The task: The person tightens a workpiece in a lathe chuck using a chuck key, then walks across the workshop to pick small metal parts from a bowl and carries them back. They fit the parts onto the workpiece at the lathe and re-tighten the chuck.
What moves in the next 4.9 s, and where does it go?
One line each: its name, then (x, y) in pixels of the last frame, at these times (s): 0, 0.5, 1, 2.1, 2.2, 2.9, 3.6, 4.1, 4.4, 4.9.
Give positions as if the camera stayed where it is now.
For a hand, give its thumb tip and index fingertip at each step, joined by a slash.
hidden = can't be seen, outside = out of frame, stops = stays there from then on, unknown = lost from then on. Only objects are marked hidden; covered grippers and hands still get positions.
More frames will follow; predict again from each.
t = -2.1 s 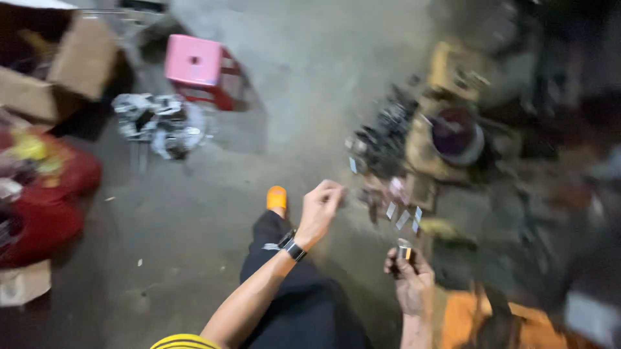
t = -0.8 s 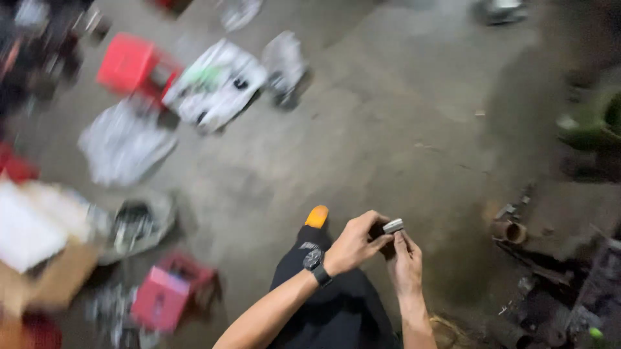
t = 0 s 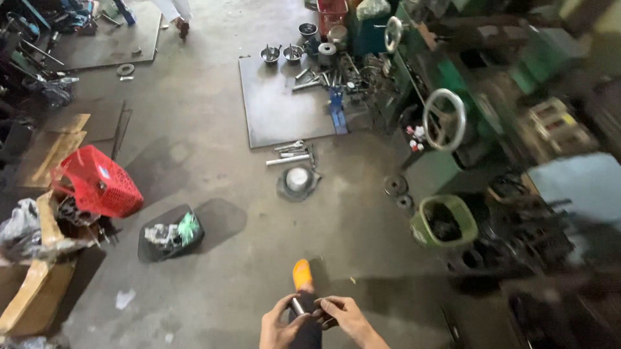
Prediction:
short shiny steel pin: (298, 307) (333, 112) (322, 19) (275, 58) (275, 60) (276, 61) (272, 70) hidden hidden hidden
short shiny steel pin: hidden hidden hidden (290, 50) (290, 50) (292, 50) (296, 45) (299, 63) (301, 80) (309, 134)
left hand: (310, 317)/(299, 297) (334, 108)/(330, 94) (322, 19)/(321, 11) (277, 60)/(276, 59) (276, 61)/(274, 60) (278, 67)/(278, 64) (273, 76)/(273, 74) unknown
right hand: (328, 303)/(319, 306) (346, 122)/(336, 130) (326, 32)/(323, 37) (285, 73)/(288, 74) (288, 73)/(289, 74) (295, 56)/(297, 54) (297, 47)/(298, 47) unknown

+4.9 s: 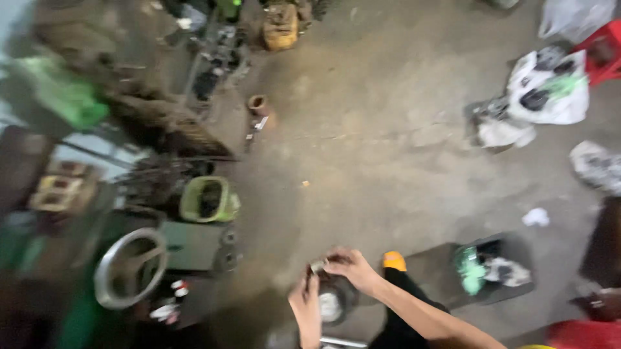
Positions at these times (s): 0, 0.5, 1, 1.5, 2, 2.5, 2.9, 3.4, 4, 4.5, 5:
short shiny steel pin: (318, 266) (371, 40) outside outside outside outside outside outside outside outside outside
left hand: (312, 277)/(310, 270) (364, 53)/(362, 51) outside outside outside outside outside outside outside outside outside
right hand: (327, 264)/(321, 258) (378, 35)/(374, 38) outside outside outside outside outside outside outside outside outside

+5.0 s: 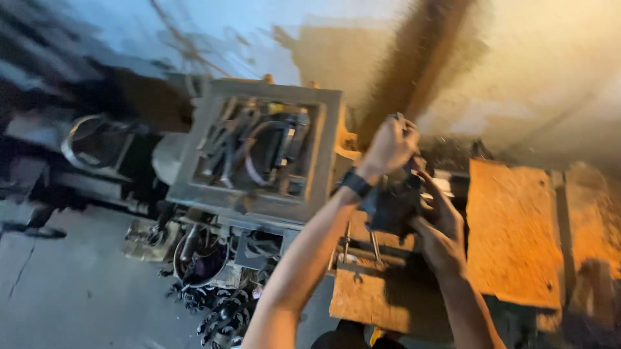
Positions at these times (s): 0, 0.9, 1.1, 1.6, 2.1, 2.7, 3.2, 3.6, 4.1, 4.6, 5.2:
T-handle chuck key: (412, 165) (415, 191) (424, 202) (343, 244) stops
curved strip of emery cloth: (249, 153) (249, 153) (249, 153) (249, 153) (249, 153) (245, 152) (533, 248) (449, 241) (428, 204) (419, 200) (421, 201)
left hand: (417, 132)/(413, 138) (418, 201)/(425, 171) (417, 201)/(411, 198) (367, 260)/(363, 258) (391, 251)/(374, 231) (294, 263)/(282, 261) (324, 260)/(317, 270) (453, 265)/(450, 270) (432, 211)/(436, 204) (430, 206)/(431, 199) (430, 207)/(433, 205)
right hand: (410, 219)/(420, 173) (490, 224)/(474, 218) (468, 252)/(462, 248) (466, 290)/(459, 286) (438, 279)/(435, 277) (264, 130)/(256, 128) (529, 247)/(527, 254) (469, 245)/(467, 242) (443, 199)/(444, 184) (432, 203)/(433, 186) (434, 203)/(433, 188)

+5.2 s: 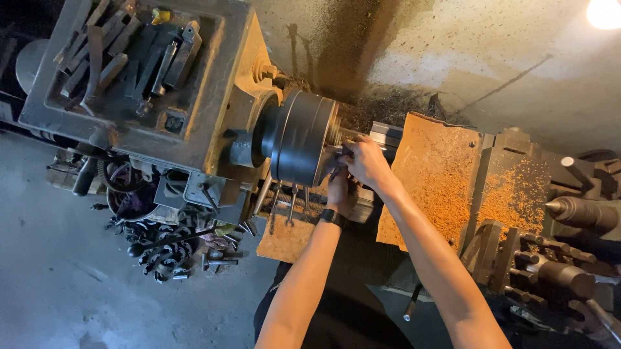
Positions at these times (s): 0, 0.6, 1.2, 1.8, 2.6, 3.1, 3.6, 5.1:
T-handle chuck key: (263, 194) (263, 194) (263, 194) (263, 194) (263, 194) (263, 194) (263, 194) (218, 249)
curved strip of emery cloth: (339, 157) (338, 157) (338, 160) (341, 160) (343, 253) (129, 62) (129, 76) (129, 76)
left hand: (346, 164)/(350, 162) (347, 164)/(350, 161) (348, 165)/(351, 165) (349, 166)/(352, 169) (324, 274)/(323, 266) (96, 42)/(86, 46) (222, 203)/(187, 191) (226, 232)/(214, 238)
right hand: (342, 161)/(344, 144) (345, 159)/(345, 146) (346, 157)/(346, 149) (347, 159)/(347, 152) (357, 253)/(349, 246) (288, 256)/(280, 249) (298, 258)/(294, 253) (337, 229)/(335, 224)

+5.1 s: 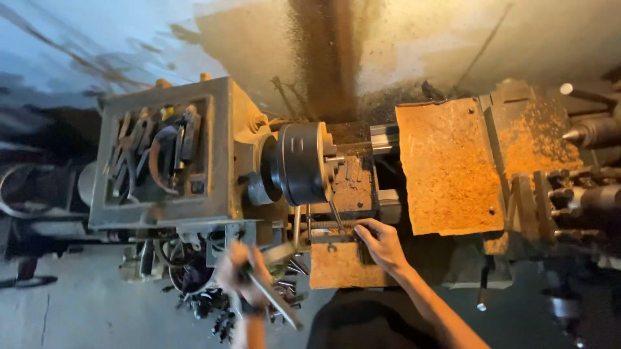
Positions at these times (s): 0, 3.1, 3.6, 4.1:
T-handle chuck key: (260, 279) (300, 172) (303, 183) (298, 172)
left hand: (258, 259)/(251, 267) (310, 179)/(293, 181) (314, 186)/(295, 187) (308, 170)/(289, 177)

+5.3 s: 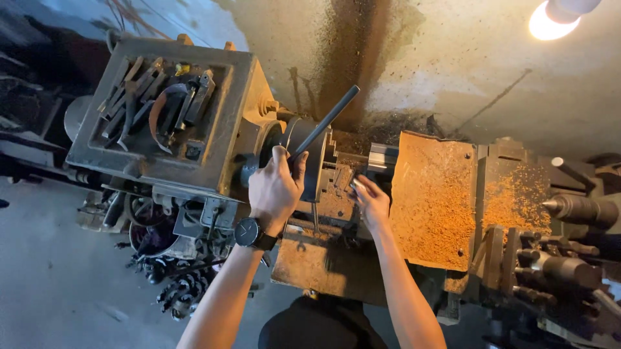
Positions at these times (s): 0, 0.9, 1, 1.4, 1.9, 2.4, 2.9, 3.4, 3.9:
short shiny steel pin: (356, 182) (341, 165) (341, 166) (335, 167) (337, 167) (337, 167) (337, 167) (337, 167) hidden
T-handle chuck key: (297, 153) (300, 154) (299, 154) (300, 153) (302, 179) (291, 187) (268, 212) stops
left hand: (305, 154)/(287, 162) (307, 155)/(286, 158) (306, 156)/(285, 157) (307, 156)/(286, 160) (294, 184)/(283, 169) (298, 189)/(279, 171) (302, 241)/(298, 237) (307, 215)/(304, 214) (237, 251)/(240, 244)
right hand: (360, 186)/(360, 176) (340, 170)/(343, 160) (341, 170)/(344, 160) (336, 167)/(340, 159) (375, 141)/(369, 131) (303, 224)/(302, 230) (298, 269)/(298, 243) (335, 277)/(335, 264) (201, 139)/(195, 132)

